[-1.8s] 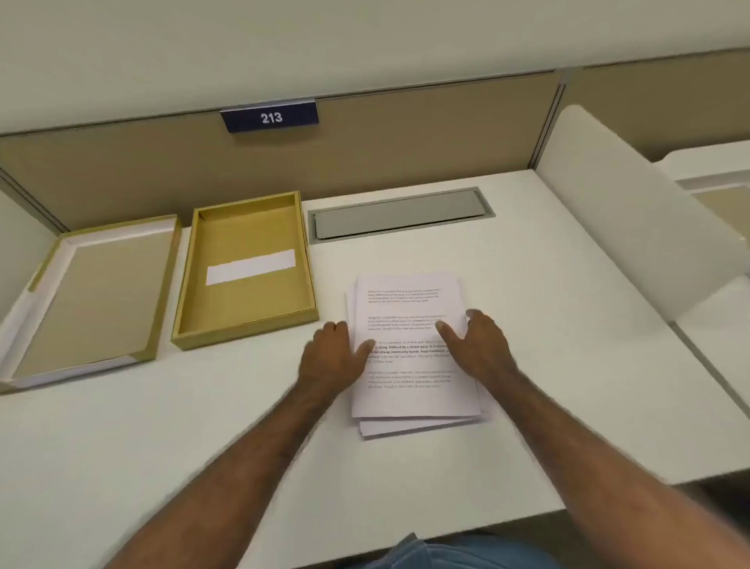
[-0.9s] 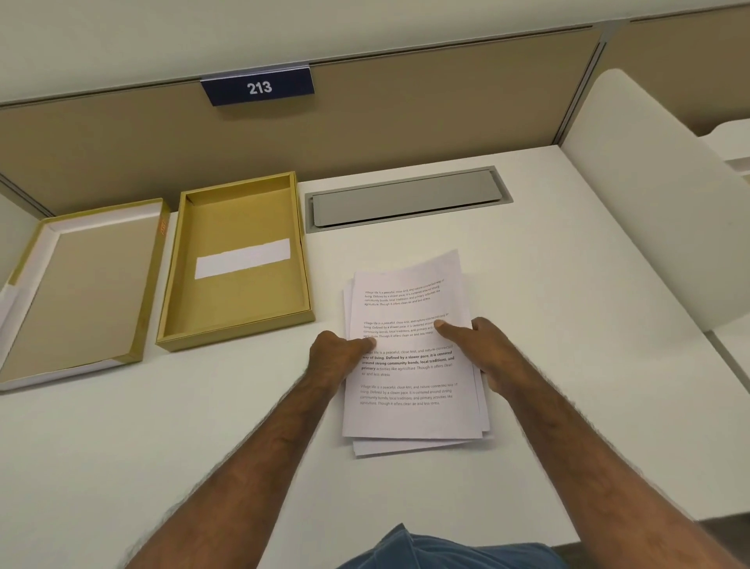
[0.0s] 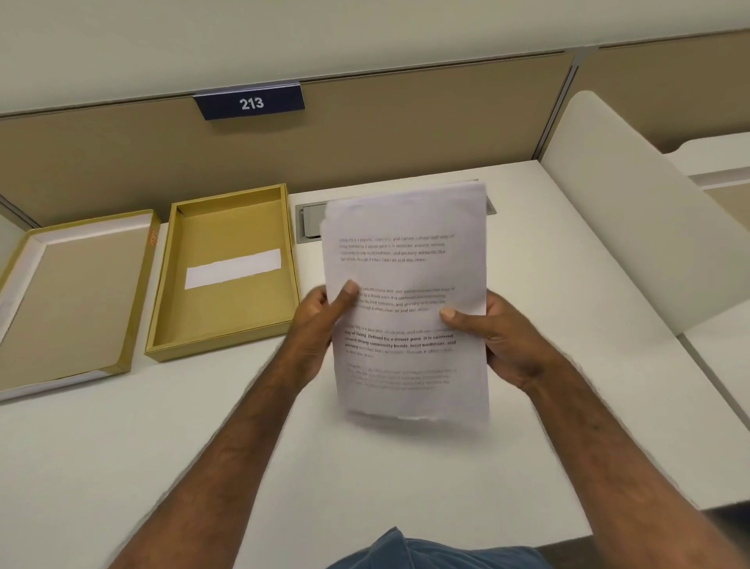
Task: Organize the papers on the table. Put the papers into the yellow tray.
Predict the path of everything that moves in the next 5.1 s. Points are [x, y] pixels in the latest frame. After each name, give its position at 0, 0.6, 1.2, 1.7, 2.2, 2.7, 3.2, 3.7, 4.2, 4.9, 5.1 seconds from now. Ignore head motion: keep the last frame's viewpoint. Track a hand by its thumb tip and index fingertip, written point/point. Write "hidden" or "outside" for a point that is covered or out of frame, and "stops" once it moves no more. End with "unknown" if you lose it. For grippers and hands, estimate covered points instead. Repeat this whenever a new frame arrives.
stack of printed white papers: [408, 305] [415, 316] [416, 312] [420, 288] [418, 294] [409, 299] [418, 323] [398, 301] [270, 255] [191, 233] [192, 233]
left hand: [357, 284]/[357, 287] [378, 308]/[354, 273] [381, 320]/[340, 264] [373, 303]/[341, 254] [367, 345]/[361, 308] [357, 350]/[351, 319] [366, 398]/[369, 372] [348, 373]/[353, 352] [243, 303]/[240, 300] [197, 284]/[170, 270] [187, 246]/[164, 243]
right hand: [442, 317]/[433, 295] [459, 320]/[461, 284] [457, 333]/[469, 284] [464, 303]/[476, 263] [460, 343]/[461, 312] [455, 347]/[453, 324] [472, 385]/[465, 363] [452, 343]/[440, 325] [312, 272]/[314, 261] [216, 247]/[242, 244] [209, 228]/[227, 228]

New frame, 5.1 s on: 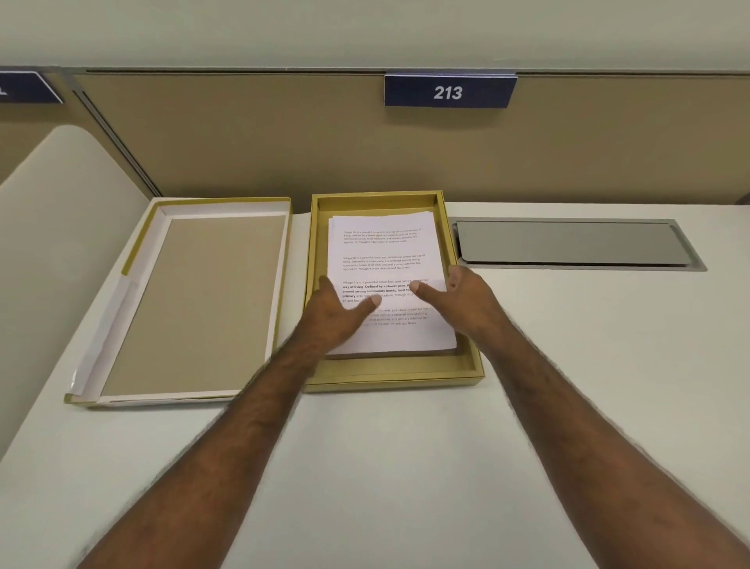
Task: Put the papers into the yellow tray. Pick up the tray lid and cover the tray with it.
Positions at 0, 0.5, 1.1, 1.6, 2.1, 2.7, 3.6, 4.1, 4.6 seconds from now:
stack of printed white papers: [389, 280] [408, 278] [409, 288] [436, 281] [436, 281] [436, 281] [436, 281] hidden hidden
yellow tray lid with white panel: [193, 298] [193, 298] [193, 298] [193, 298] [193, 298] [188, 325] [169, 359] [334, 304] [408, 283]
left hand: [378, 293]/[338, 279] [390, 270]/[362, 267] [388, 278]/[365, 277] [304, 318]/[293, 310] [271, 347]/[291, 337] [192, 433]/[230, 418] [185, 435]/[214, 437] [283, 371]/[279, 363] [331, 326]/[326, 337]
right hand: [410, 277]/[428, 281] [424, 263]/[457, 251] [419, 290]/[455, 269] [434, 298]/[450, 270] [319, 324]/[327, 293] [218, 384]/[205, 379] [267, 370]/[254, 353] [447, 334]/[436, 328] [503, 332]/[503, 330]

